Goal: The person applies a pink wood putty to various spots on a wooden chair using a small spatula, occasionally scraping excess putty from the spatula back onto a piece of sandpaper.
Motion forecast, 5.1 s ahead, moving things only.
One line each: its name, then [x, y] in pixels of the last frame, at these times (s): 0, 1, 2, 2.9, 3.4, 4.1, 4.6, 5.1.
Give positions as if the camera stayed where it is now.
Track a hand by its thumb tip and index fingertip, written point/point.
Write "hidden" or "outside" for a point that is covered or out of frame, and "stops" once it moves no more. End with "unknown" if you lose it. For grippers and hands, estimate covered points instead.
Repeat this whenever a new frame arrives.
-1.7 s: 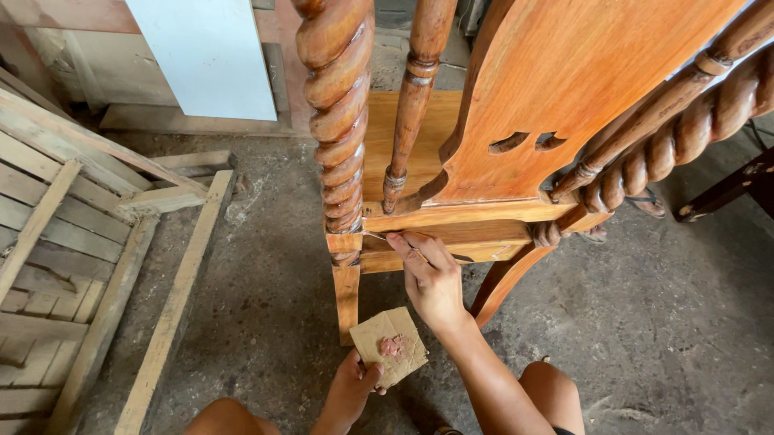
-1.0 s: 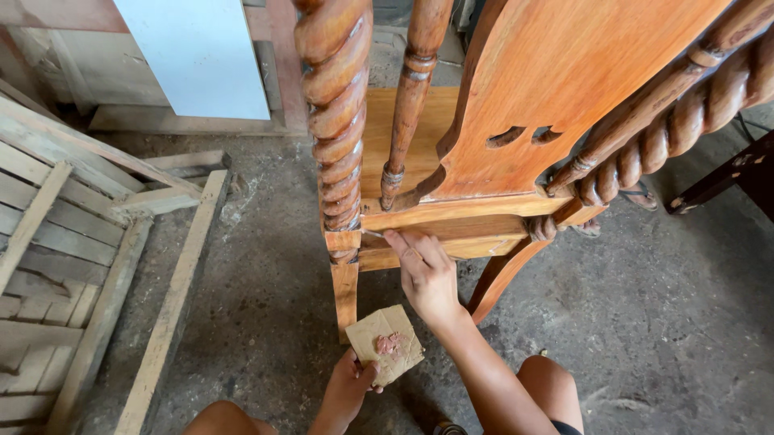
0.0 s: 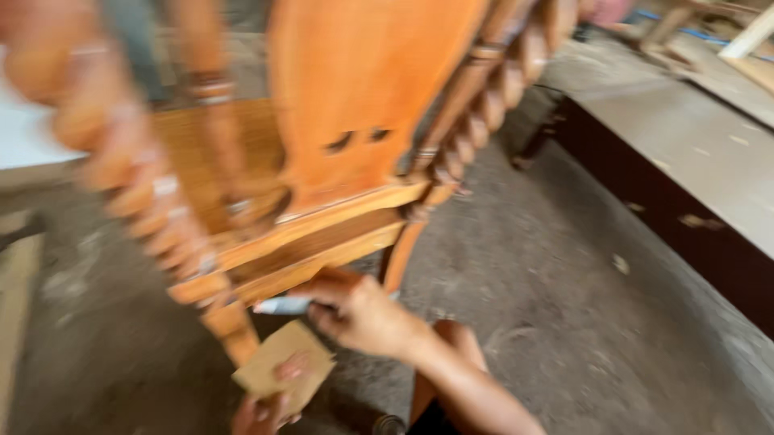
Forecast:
tan sandpaper square with pink putty: [287, 367] [286, 364] [267, 380] [309, 370] [301, 382] [315, 375] [347, 336] [343, 349]
small black-handled metal spatula: [300, 307] [391, 317] [398, 312] [353, 352] [348, 362] [379, 335] [405, 320] [402, 329]
left hand: [287, 373]/[287, 363] [288, 349]/[286, 346] [295, 345]/[293, 342] [319, 392]/[318, 382] [314, 404]/[311, 396] [312, 404]/[307, 391] [308, 340]/[308, 342] [276, 351]/[282, 357]
right hand: [317, 311]/[292, 295] [398, 325]/[388, 308] [405, 321]/[396, 305] [373, 358]/[359, 350] [379, 366]/[350, 363] [367, 352]/[360, 352] [386, 328]/[382, 331] [387, 336]/[382, 341]

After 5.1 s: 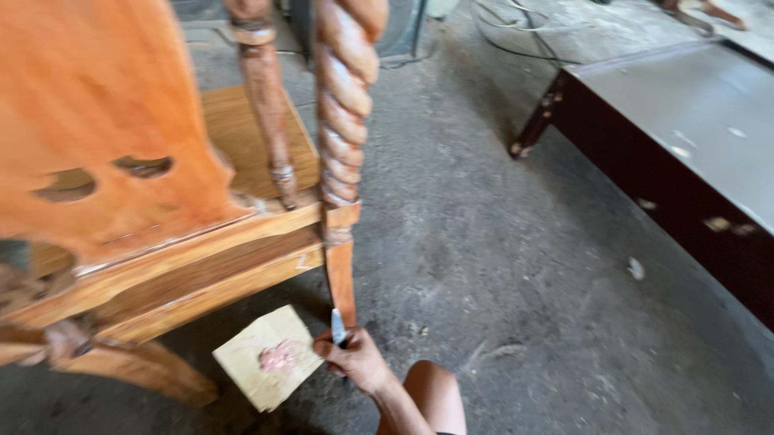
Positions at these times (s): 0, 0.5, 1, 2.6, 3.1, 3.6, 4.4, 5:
tan sandpaper square with pink putty: [270, 358] [293, 338] [263, 339] hidden hidden [132, 290] hidden hidden
small black-handled metal spatula: [340, 337] [352, 323] [328, 317] hidden hidden hidden hidden hidden
left hand: [227, 346]/[238, 350] outside [242, 374]/[259, 360] unknown
right hand: [320, 345]/[318, 349] [332, 332]/[329, 330] [308, 326]/[307, 325] unknown

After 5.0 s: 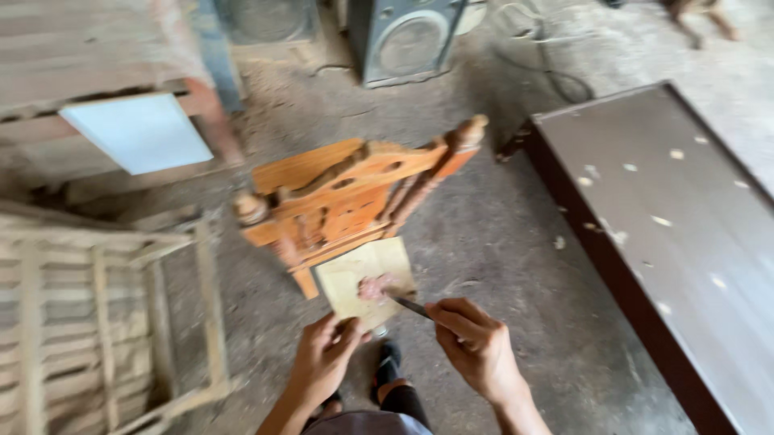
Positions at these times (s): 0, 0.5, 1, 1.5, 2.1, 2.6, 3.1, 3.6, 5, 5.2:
tan sandpaper square with pink putty: [366, 285] [335, 338] [311, 380] [290, 414] [315, 396] [318, 401] [322, 396] [324, 393] [337, 380] [325, 387]
small black-handled metal spatula: [414, 307] [477, 324] [408, 326] [315, 278] [290, 261] [302, 265] [293, 264] [295, 271] [272, 270] [285, 269]
right hand: [439, 324]/[429, 308] [479, 333]/[477, 324] [419, 349]/[418, 335] [326, 292]/[320, 281] [312, 276]/[298, 263] [311, 282]/[296, 267] [303, 282]/[286, 269] [308, 290]/[290, 278] [282, 296]/[272, 279] [293, 290]/[284, 274]

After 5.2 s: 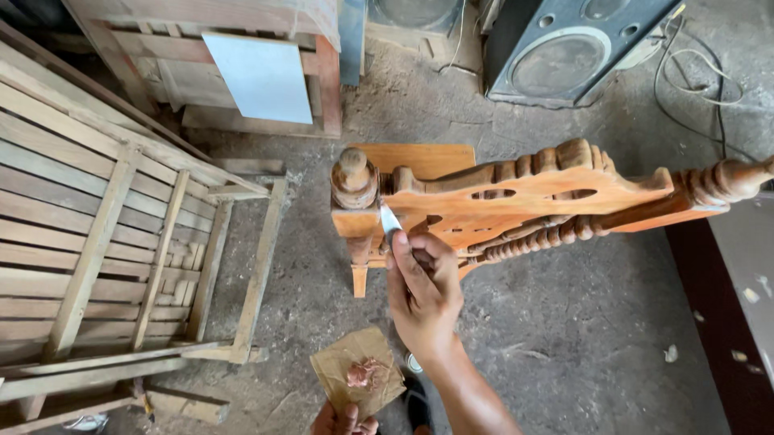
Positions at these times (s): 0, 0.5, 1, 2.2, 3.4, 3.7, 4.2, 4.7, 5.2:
tan sandpaper square with pink putty: [358, 372] [361, 380] [365, 383] [374, 386] [367, 391] [366, 391] [367, 386] [353, 393] [357, 390]
small black-handled metal spatula: [394, 231] [400, 234] [394, 229] [406, 208] [407, 221] [406, 228] [413, 215] [404, 230] [402, 229]
left hand: [354, 407]/[358, 381] [357, 410]/[356, 381] [358, 412]/[358, 391] [367, 413]/[370, 392] [361, 419]/[364, 395] [361, 419]/[364, 392] [361, 419]/[366, 392] [349, 423]/[350, 396] [352, 421]/[356, 398]
right hand: [392, 256]/[396, 235] [398, 254]/[397, 232] [388, 244]/[386, 226] [432, 227]/[412, 204] [425, 234]/[416, 217] [422, 231]/[410, 213] [432, 236]/[425, 209] [416, 243]/[410, 229] [399, 241]/[398, 225]

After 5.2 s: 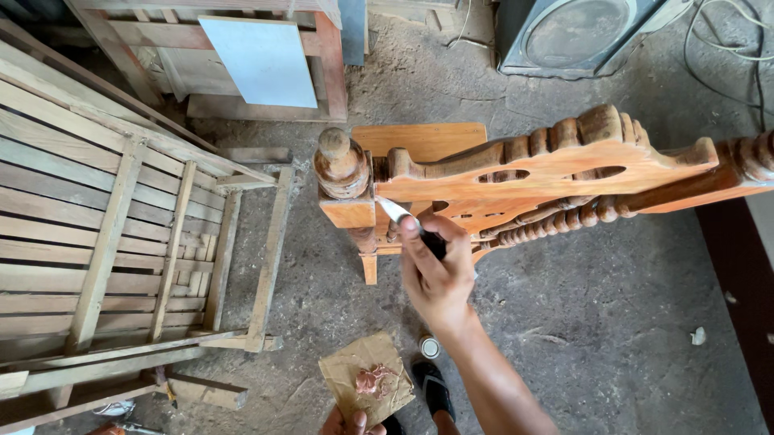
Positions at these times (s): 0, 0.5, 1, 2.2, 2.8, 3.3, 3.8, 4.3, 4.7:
small black-handled metal spatula: [406, 221] [393, 219] [402, 221] [388, 220] [396, 223] [411, 225] [407, 223] [413, 209] [406, 210]
right hand: [404, 232]/[403, 217] [391, 232]/[388, 216] [403, 244]/[397, 222] [386, 242]/[384, 224] [393, 241]/[388, 223] [424, 241]/[413, 220] [420, 227]/[407, 216] [427, 222]/[414, 210] [423, 227]/[410, 212]

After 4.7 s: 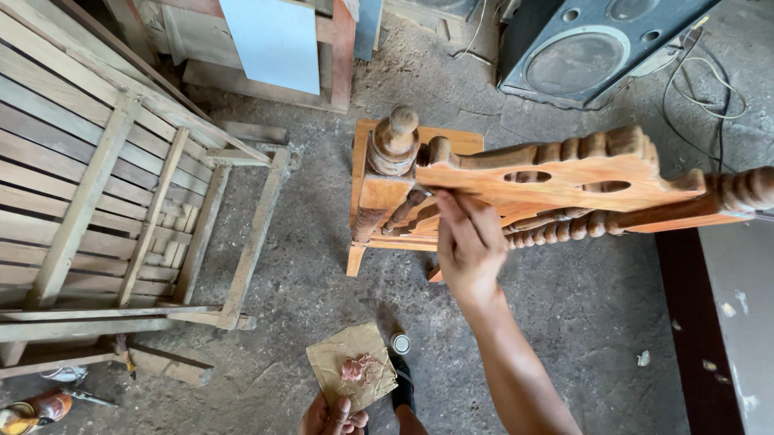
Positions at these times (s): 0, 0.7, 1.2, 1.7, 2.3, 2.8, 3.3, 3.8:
tan sandpaper square with pink putty: [352, 369] [369, 326] [387, 283] [372, 258] [434, 277] [449, 311] [433, 299] [393, 281]
small black-handled metal spatula: [435, 197] [506, 250] [483, 143] [458, 163] [501, 272] [531, 302] [572, 290] [482, 197]
left hand: [346, 399]/[352, 376] [363, 364]/[368, 352] [378, 311]/[378, 294] [355, 281]/[366, 281] [411, 308]/[423, 299] [427, 337]/[436, 313] [410, 329]/[418, 308] [367, 299]/[382, 280]
right hand: [447, 215]/[440, 199] [513, 262]/[511, 236] [511, 164]/[495, 139] [485, 188]/[468, 157] [523, 290]/[510, 265] [560, 323]/[533, 305] [573, 306]/[554, 285] [486, 221]/[493, 186]

